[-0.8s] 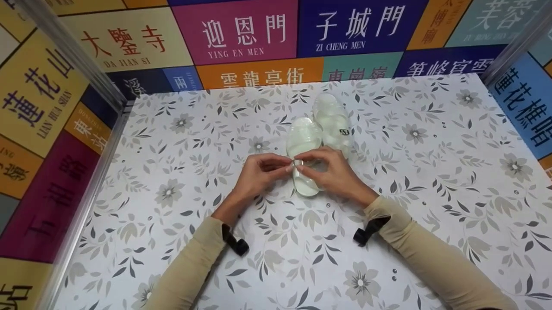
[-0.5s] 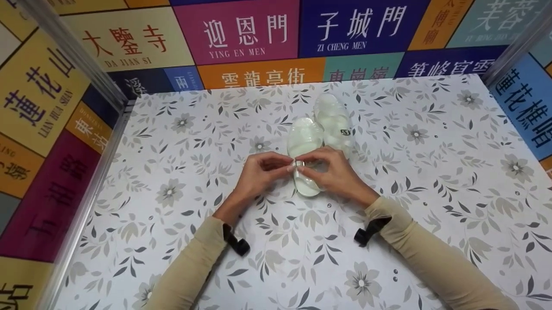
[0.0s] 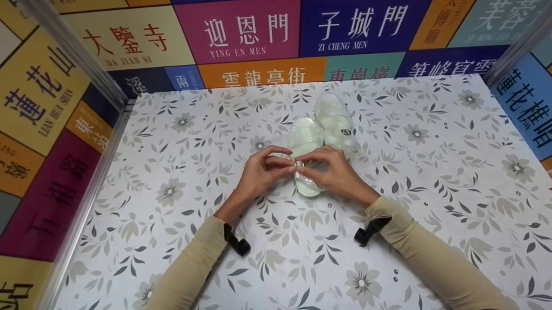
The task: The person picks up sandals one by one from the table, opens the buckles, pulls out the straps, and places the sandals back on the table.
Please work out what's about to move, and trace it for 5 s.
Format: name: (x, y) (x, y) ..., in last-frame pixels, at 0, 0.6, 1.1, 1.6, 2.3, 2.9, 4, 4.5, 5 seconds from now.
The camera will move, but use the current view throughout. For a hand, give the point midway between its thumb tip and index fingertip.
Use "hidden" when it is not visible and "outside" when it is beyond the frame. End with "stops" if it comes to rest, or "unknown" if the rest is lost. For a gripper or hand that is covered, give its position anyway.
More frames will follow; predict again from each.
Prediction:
right hand: (301, 162) (304, 160) (306, 161) (306, 160) (310, 160) (312, 158) (307, 157) stops

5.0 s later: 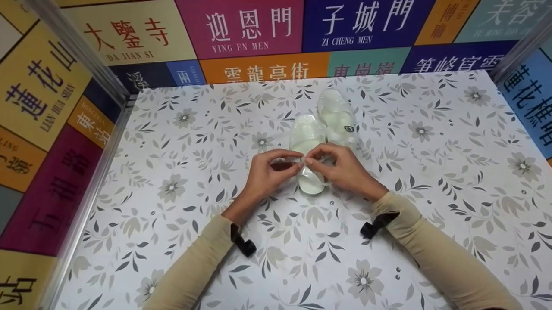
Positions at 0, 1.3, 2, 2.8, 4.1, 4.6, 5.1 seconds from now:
right hand: (311, 157) (310, 154) (310, 154) (310, 154) (320, 146) (337, 145) (326, 156)

